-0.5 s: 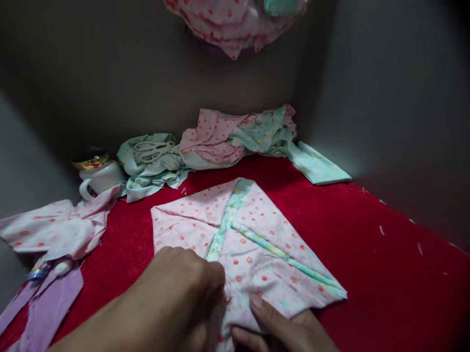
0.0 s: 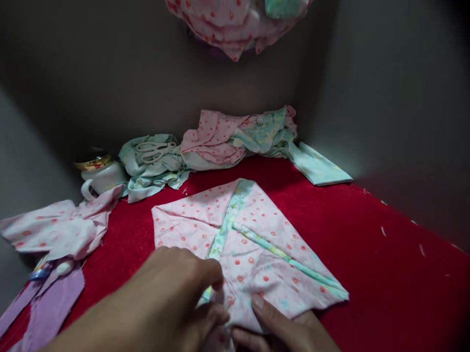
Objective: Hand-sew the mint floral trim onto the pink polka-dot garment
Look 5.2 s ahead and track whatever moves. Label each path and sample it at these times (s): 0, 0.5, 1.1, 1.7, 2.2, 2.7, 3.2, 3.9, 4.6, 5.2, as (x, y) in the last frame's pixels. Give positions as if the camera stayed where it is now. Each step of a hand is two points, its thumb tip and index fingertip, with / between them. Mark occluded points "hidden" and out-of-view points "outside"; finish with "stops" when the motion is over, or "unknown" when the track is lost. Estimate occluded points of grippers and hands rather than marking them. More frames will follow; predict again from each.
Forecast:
pink polka-dot garment with mint trim: (236, 252) (232, 250) (225, 248) stops
sewing needle with pink thread: hidden (209, 290) (225, 264) (233, 257) (231, 258) (237, 258) (238, 258) (237, 258) (233, 271) (233, 262)
left hand: (206, 309)/(210, 314) (212, 299)/(191, 309) (230, 265)/(216, 275) (199, 227)/(199, 222) (175, 240)/(167, 232) (228, 256)/(215, 280) (222, 262)/(204, 287) (205, 255)/(191, 281) (202, 250)/(191, 275) (235, 259)/(233, 259)

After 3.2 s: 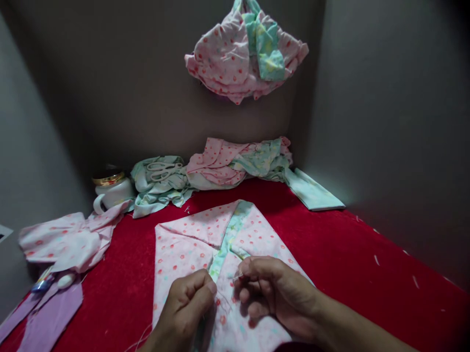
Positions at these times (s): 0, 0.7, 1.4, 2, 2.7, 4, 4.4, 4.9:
sewing needle with pink thread: (235, 279) (234, 278) (230, 292) (230, 282) (232, 286) (235, 279) (240, 278) (238, 283)
left hand: (220, 281)/(202, 307) (205, 274)/(190, 300) (201, 268)/(190, 294) (232, 278)/(230, 280) (220, 281)/(219, 297) (212, 267)/(200, 286) (194, 255)/(186, 280) (197, 249)/(190, 262)
right hand: (242, 272)/(236, 281) (245, 272)/(239, 282) (237, 293)/(228, 287) (222, 278)/(229, 293) (239, 275)/(228, 284) (237, 268)/(250, 289) (240, 264)/(233, 272) (237, 269)/(241, 284)

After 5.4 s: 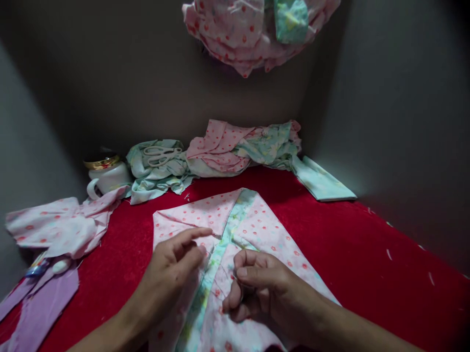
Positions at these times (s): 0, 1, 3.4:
pink polka-dot garment with mint trim: (225, 254) (225, 254) (235, 265)
sewing needle with pink thread: (245, 260) hidden (169, 214)
left hand: (211, 244)/(210, 232) (209, 234)/(196, 253) (173, 217)/(165, 223)
right hand: (236, 272)/(239, 273) (230, 274)/(229, 281) (253, 337)/(257, 312)

